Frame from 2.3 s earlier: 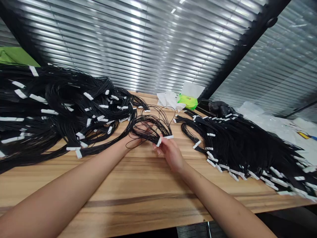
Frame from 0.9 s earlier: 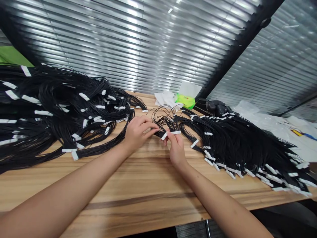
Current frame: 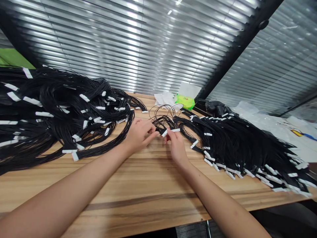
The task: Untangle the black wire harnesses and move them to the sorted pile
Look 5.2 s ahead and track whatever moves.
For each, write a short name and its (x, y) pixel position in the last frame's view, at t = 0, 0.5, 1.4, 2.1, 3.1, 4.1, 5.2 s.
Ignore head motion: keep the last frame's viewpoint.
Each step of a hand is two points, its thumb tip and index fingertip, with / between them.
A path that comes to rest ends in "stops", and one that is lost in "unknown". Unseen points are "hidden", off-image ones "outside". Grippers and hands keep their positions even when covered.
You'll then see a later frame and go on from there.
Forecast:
black wire harness with white connectors: (162, 122) (163, 119) (159, 122) (158, 120) (152, 122) (149, 124) (142, 131)
left hand: (157, 132)/(153, 134) (155, 126)/(159, 127) (159, 130)/(157, 123) (156, 127)/(149, 125) (150, 121)/(152, 113) unknown
right hand: (167, 128)/(165, 135) (171, 129)/(170, 135) (165, 131)/(159, 135) (167, 129)/(164, 131) (164, 133)/(162, 136) (169, 129)/(170, 136) (157, 138)/(154, 144)

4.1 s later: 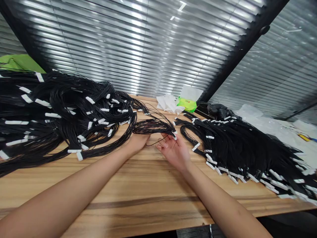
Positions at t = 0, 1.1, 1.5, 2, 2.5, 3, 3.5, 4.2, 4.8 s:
black wire harness with white connectors: (151, 126) (145, 132) (145, 133) (145, 132) (147, 129) (162, 123) stops
right hand: (171, 131)/(172, 138) (159, 139)/(156, 145) (158, 140)/(154, 145) (155, 143)/(151, 148) (159, 140)/(156, 149) (169, 132)/(167, 143) (168, 133)/(167, 144) (166, 133)/(166, 144) (170, 129)/(169, 137)

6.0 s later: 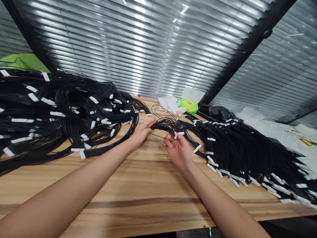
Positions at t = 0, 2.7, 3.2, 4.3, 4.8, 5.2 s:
black wire harness with white connectors: (164, 124) (147, 136) (142, 141) stops
left hand: (155, 131)/(159, 119) (150, 120)/(151, 118) (152, 120)/(152, 120) (158, 127)/(158, 124) (153, 121)/(154, 120) (156, 124)/(157, 124)
right hand: (174, 132)/(173, 136) (166, 133)/(170, 143) (162, 142)/(157, 149) (162, 141)/(154, 140) stops

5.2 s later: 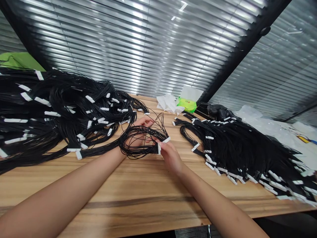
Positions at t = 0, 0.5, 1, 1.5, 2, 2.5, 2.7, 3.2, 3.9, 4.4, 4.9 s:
black wire harness with white connectors: (141, 139) (161, 125) (162, 125) (161, 125) (162, 125) (159, 125) (159, 125) (162, 124) (167, 124) (160, 122) (154, 121)
left hand: (153, 123)/(155, 123) (139, 114)/(144, 113) (157, 129)/(160, 127) (156, 128)/(159, 127) (157, 129)/(161, 125) (167, 160)/(173, 159) (168, 169)/(172, 166) (153, 124)/(153, 119) (156, 131)/(161, 125) (148, 125)/(150, 116) (148, 120)/(146, 111)
right hand: (158, 141)/(150, 139) (171, 130)/(169, 137) (166, 132)/(165, 141) (164, 132)/(164, 142) (163, 132)/(163, 143) (163, 132)/(164, 140) (164, 131)/(165, 140) (167, 129)/(166, 139) (169, 130)/(168, 139) (166, 132)/(164, 142) (167, 133)/(163, 136)

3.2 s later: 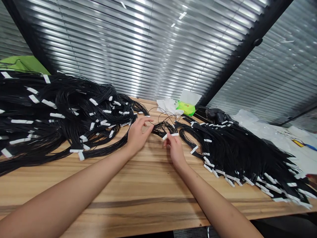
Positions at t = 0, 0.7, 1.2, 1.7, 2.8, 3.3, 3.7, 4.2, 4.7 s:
black wire harness with white connectors: (162, 127) (167, 127) (161, 125) (154, 124) (164, 132) (162, 133) (169, 135) (162, 127) (160, 124)
left hand: (154, 126)/(154, 122) (157, 133)/(161, 127) (149, 127)/(151, 118) (148, 123)/(147, 114) (156, 147)/(175, 143) (156, 141)/(162, 145) (160, 155)/(159, 151) (140, 117)/(140, 114) (133, 113)/(136, 113)
right hand: (167, 131)/(166, 141) (169, 132)/(168, 141) (166, 135)/(164, 144) (167, 135)/(163, 138) (178, 131)/(176, 134) (179, 128)/(175, 124) (183, 125)/(183, 126) (187, 123)/(186, 125) (193, 120)/(195, 129)

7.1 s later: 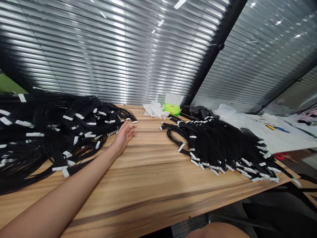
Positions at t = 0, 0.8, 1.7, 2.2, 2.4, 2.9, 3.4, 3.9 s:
black wire harness with white connectors: (170, 133) (170, 133) (170, 133) (164, 132) (162, 131) (164, 125) (167, 119) (196, 118)
left hand: (129, 123)/(129, 120) (130, 124)/(129, 120) (145, 137)/(145, 125) (144, 135)/(147, 132) stops

